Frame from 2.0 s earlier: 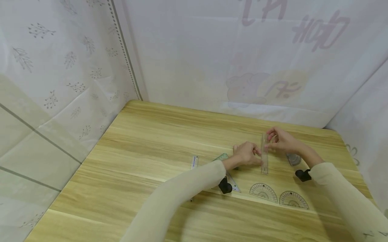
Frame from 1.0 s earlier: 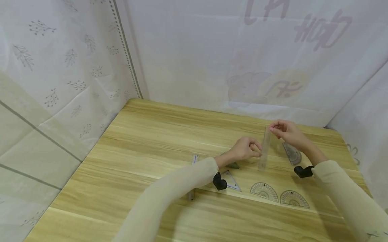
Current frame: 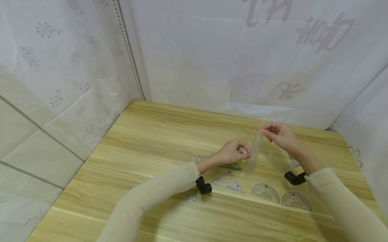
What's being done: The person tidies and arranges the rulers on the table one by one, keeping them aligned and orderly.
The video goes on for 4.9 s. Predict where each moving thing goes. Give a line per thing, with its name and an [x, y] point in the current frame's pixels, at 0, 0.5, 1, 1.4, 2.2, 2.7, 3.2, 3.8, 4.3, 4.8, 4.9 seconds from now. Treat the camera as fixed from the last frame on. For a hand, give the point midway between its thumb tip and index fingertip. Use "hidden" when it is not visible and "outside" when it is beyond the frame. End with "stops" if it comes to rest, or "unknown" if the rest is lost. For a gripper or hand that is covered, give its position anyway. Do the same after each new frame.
clear straight ruler: [255, 150] [245, 148] [236, 147] [227, 147] [203, 152] [187, 158] [184, 161] [183, 168] [182, 172] stops
left hand: [247, 156] [237, 153] [227, 153] [218, 154] [193, 158] [178, 164] [175, 166] [172, 174] stops
right hand: [258, 132] [249, 129] [240, 129] [232, 129] [207, 133] [191, 140] [187, 142] [185, 151] stops

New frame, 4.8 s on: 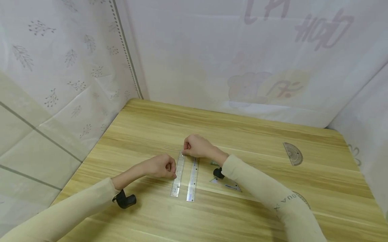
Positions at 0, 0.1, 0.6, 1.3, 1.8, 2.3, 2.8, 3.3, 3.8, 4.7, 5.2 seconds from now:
left hand: [168, 177] [168, 176] [173, 161] [194, 155] [203, 158] [213, 158] [243, 152] [272, 152] [280, 151] [284, 153] [286, 155]
right hand: [179, 153] [181, 150] [192, 145] [218, 149] [247, 153] [274, 158] [288, 156] [291, 155] [292, 153] [290, 155] [289, 155]

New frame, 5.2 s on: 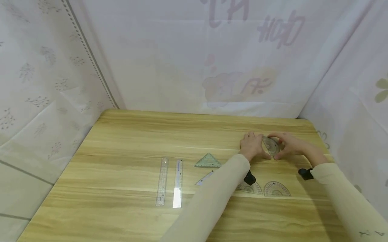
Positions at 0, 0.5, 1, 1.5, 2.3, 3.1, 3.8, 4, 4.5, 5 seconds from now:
gray tinted protractor: [271, 146] [270, 146] [270, 147] [271, 146] [271, 146] [269, 148] [268, 152] [267, 152] [261, 148] [260, 149]
left hand: [264, 148] [263, 146] [262, 145] [263, 142] [261, 144] [257, 140] [254, 144] [255, 145] [254, 142] [251, 146]

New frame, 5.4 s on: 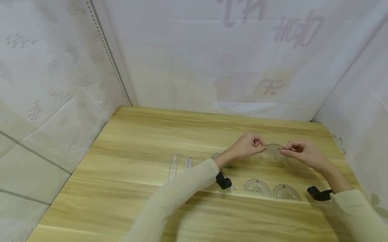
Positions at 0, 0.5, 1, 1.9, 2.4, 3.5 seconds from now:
gray tinted protractor: [273, 152] [280, 155] [286, 163] [293, 172] [284, 171] hidden
left hand: [262, 149] [267, 155] [274, 163] [279, 172] [269, 173] unknown
right hand: [279, 153] [286, 155] [293, 162] [298, 172] [288, 171] unknown

